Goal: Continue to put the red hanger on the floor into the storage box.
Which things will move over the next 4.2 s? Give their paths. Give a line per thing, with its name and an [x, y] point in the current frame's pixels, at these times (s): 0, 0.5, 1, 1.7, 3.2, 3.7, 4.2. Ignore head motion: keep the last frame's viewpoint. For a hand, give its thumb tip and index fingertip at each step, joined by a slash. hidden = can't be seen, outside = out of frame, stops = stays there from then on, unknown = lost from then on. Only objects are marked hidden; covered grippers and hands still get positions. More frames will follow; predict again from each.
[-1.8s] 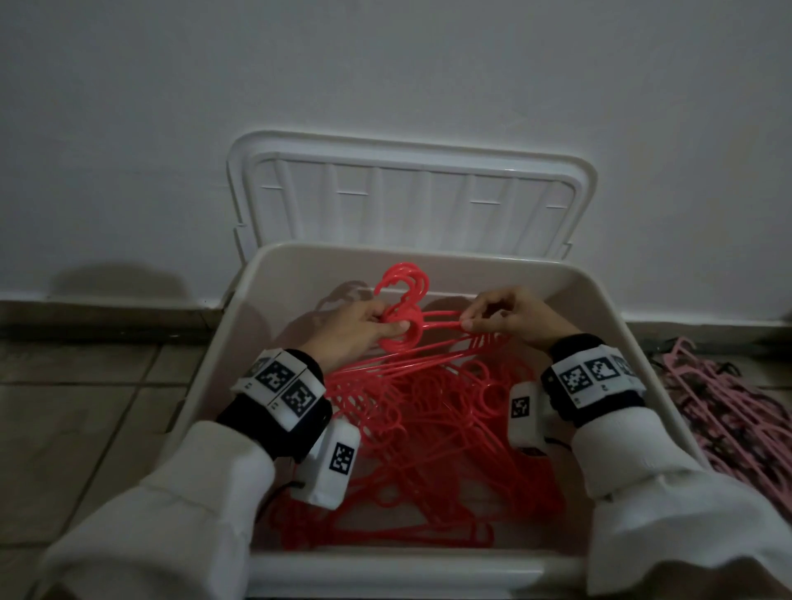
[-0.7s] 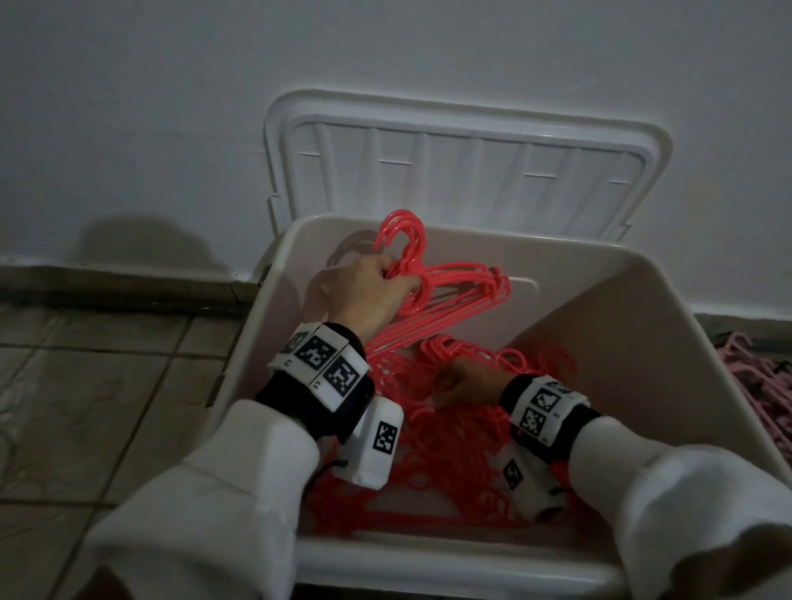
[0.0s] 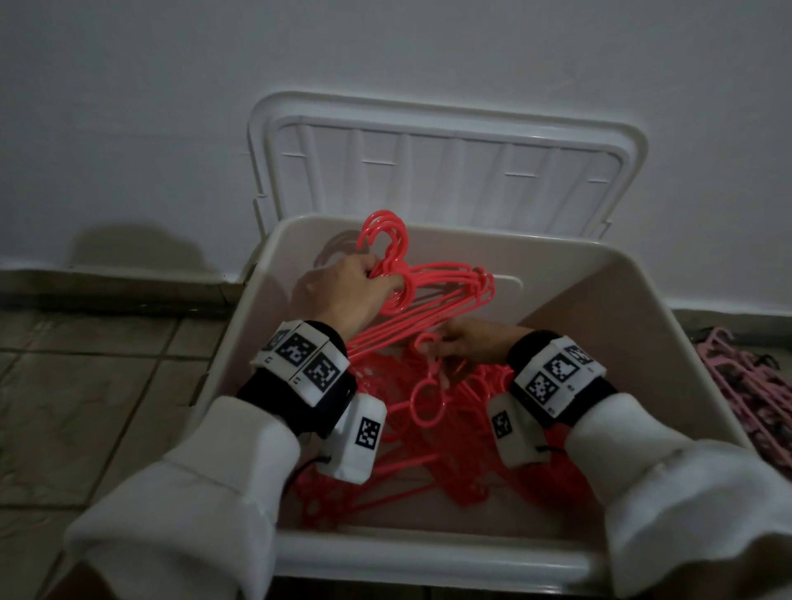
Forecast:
bunch of red hangers: [398, 301] [399, 299] [399, 298] [397, 289] [417, 308] [407, 314] [404, 307]
red plastic hanger: [428, 418] [442, 432] [462, 414] [469, 384] [477, 359] [471, 373] [479, 352]
left hand: [403, 275]/[392, 286] [406, 273]/[395, 287] [403, 270]/[390, 286] [405, 263]/[400, 273] [425, 342]/[433, 300] [422, 317]/[412, 308] [418, 298]/[409, 287]
right hand: [418, 348]/[429, 369] [440, 392]/[422, 383] [462, 388]/[448, 370] [472, 351]/[491, 340] [487, 334]/[501, 331] [468, 342]/[480, 336] [456, 310]/[463, 318]

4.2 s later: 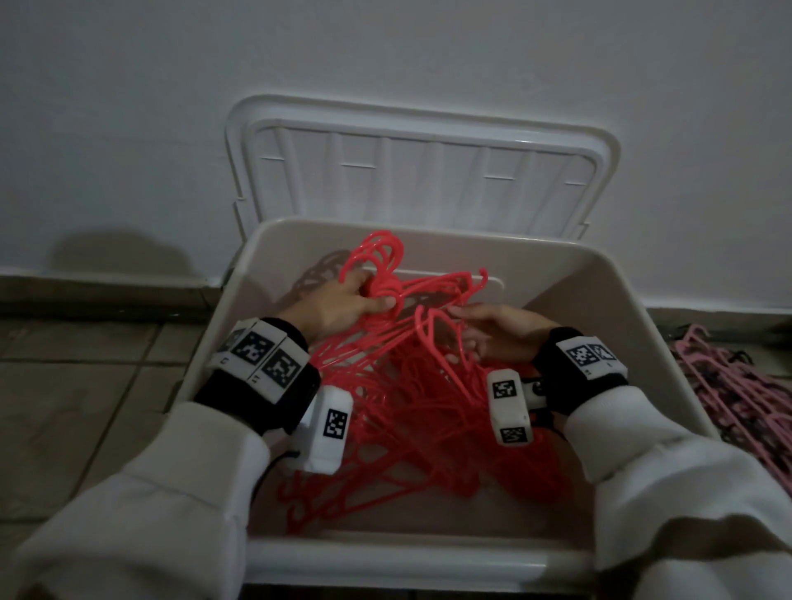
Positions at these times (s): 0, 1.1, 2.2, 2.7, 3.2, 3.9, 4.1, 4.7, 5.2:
bunch of red hangers: [386, 309] [375, 316] [378, 308] [381, 302] [383, 301] [380, 289] [378, 293] [384, 302] [391, 312]
red plastic hanger: [460, 353] [447, 338] hidden hidden hidden hidden hidden hidden hidden
red plastic hanger: hidden hidden hidden [398, 434] [408, 402] [448, 353] [424, 380] [409, 340] [407, 327]
left hand: [400, 300]/[391, 289] [397, 290]/[393, 302] [388, 283]/[391, 280] [390, 280]/[390, 272] [397, 278]/[391, 278] [384, 262]/[382, 259] [386, 261]/[385, 268] [375, 247]/[391, 275] [407, 300]/[402, 295]
right hand: [438, 312]/[445, 319] [434, 267]/[431, 266] [411, 378]/[400, 384] [393, 454]/[393, 418] [414, 379]/[410, 386] [469, 354]/[480, 379] [476, 396]/[459, 392] [476, 342]/[470, 355] [469, 316]/[459, 324]

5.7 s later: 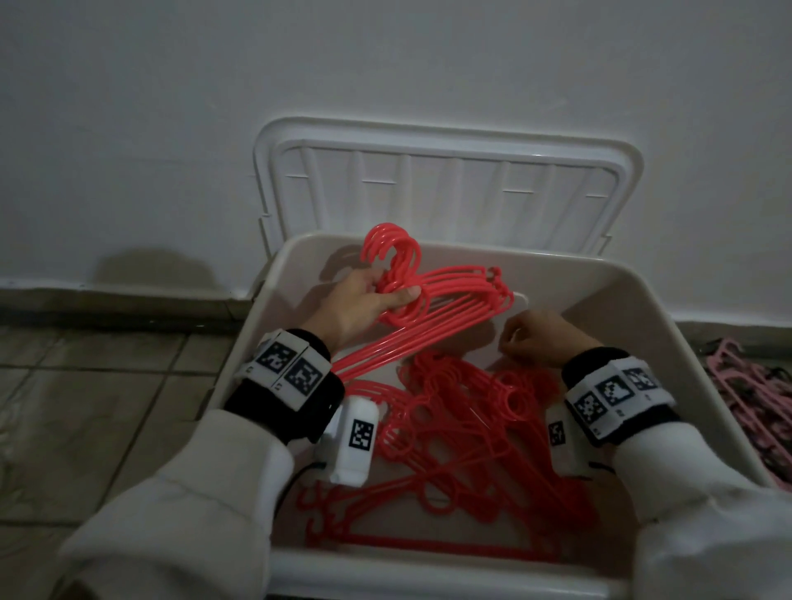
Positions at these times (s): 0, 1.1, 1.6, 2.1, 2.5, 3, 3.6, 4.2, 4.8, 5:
red plastic hanger: hidden hidden [415, 431] [413, 433] [414, 438] [411, 419] [424, 427] [433, 408] [455, 413] [456, 418]
right hand: [501, 349]/[499, 349] [433, 399]/[434, 396] [427, 421]/[416, 418] [438, 418]/[416, 421] [440, 419]/[415, 424] [428, 408]/[414, 409] [423, 445]/[427, 430] [450, 407]/[447, 411] [466, 410]/[471, 403] [471, 421]/[475, 408]

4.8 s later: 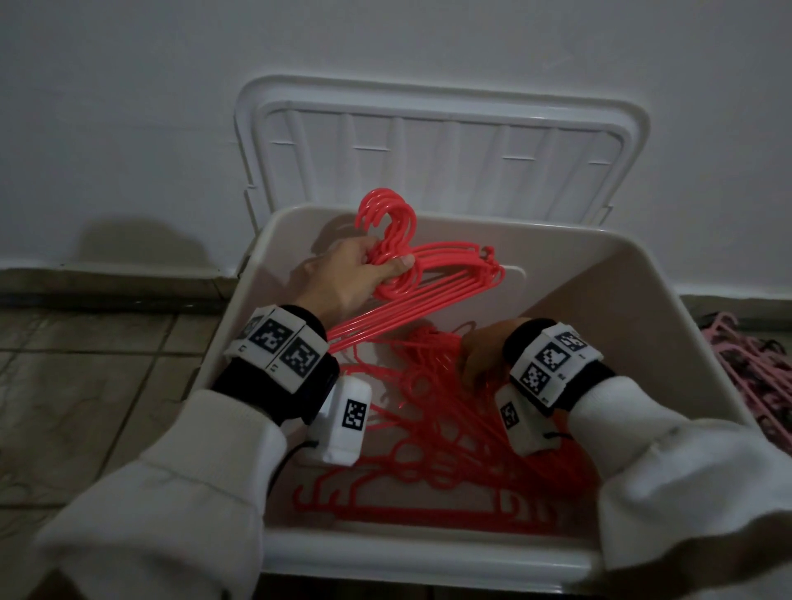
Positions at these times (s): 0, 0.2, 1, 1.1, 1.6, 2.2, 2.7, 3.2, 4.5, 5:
bunch of red hangers: [398, 287] [400, 288] [397, 296] [396, 294] [398, 298] [413, 303] [412, 296] stops
red plastic hanger: [452, 390] [453, 395] [460, 402] [463, 395] [445, 315] hidden hidden hidden hidden hidden
red plastic hanger: hidden hidden hidden hidden hidden hidden [501, 373] [502, 379] [550, 346] [564, 335]
left hand: [411, 255]/[407, 261] [411, 256]/[402, 266] [405, 275]/[409, 273] [399, 270]/[403, 271] [399, 270]/[408, 286] [414, 285]/[423, 281] [407, 277]/[412, 280] [401, 277]/[408, 274] stops
right hand: [462, 386]/[467, 379] [468, 397]/[472, 384] [484, 353]/[483, 368] [491, 352]/[484, 360] [473, 291]/[467, 298] [491, 276]/[486, 259] [494, 380]/[499, 377] [469, 358]/[464, 357] [506, 315]/[501, 305] [510, 312]/[527, 311]

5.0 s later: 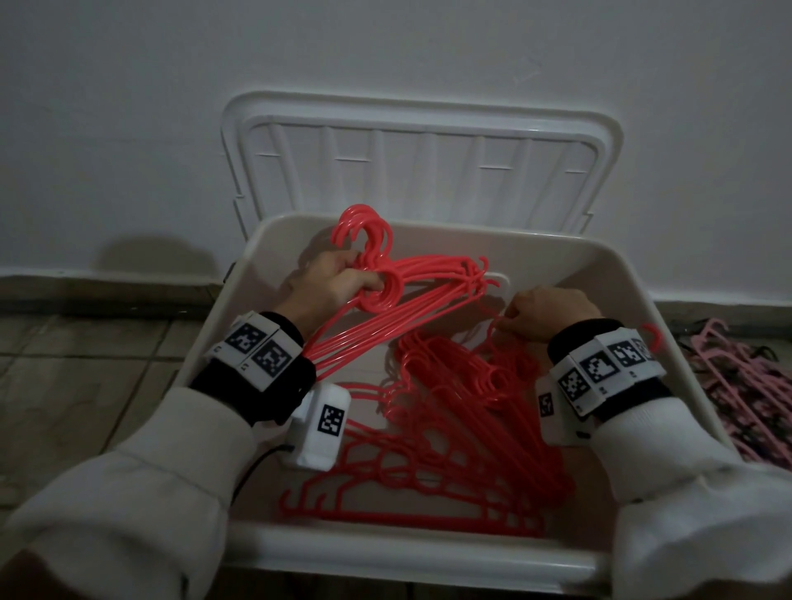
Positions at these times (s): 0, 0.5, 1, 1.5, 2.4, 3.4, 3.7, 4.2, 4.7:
red plastic hanger: [544, 340] [564, 327] [501, 347] [478, 356] [403, 324] hidden hidden hidden hidden
left hand: [378, 282]/[387, 282] [390, 282]/[386, 285] [388, 286]/[384, 282] [383, 285]/[376, 280] [406, 293]/[394, 281] [406, 297]/[408, 306] [410, 291]/[407, 303] [413, 304]/[408, 294] [415, 298]/[412, 292]
right hand: [491, 318]/[510, 317] [487, 310]/[517, 317] [458, 342]/[482, 357] [459, 354]/[493, 355] [473, 357]/[478, 378] [405, 304]/[399, 308] [400, 317]/[408, 317] [430, 399]/[432, 389] [415, 375]/[406, 355]

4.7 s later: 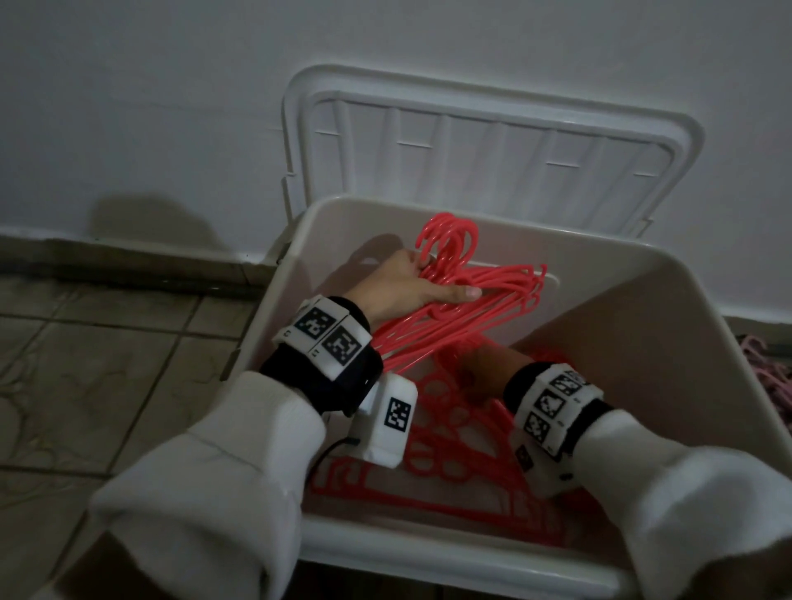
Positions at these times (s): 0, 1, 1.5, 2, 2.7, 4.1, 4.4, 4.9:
bunch of red hangers: [445, 302] [444, 295] [445, 295] [444, 297] [444, 298] [438, 313] [453, 322] [448, 329]
red plastic hanger: hidden hidden hidden hidden [502, 407] [557, 377] [577, 375] [525, 348]
left hand: [476, 293]/[467, 287] [470, 282]/[464, 270] [471, 281]/[464, 273] [473, 282]/[465, 272] [473, 285]/[463, 276] [477, 302]/[450, 298] [474, 318]/[458, 316] [464, 331]/[475, 318]
right hand: [455, 371]/[444, 350] [444, 334]/[441, 311] [450, 342]/[447, 336] [467, 358]/[456, 355] [470, 393]/[462, 385] [572, 379]/[545, 382] [580, 375]/[567, 351] [519, 340]/[511, 359]

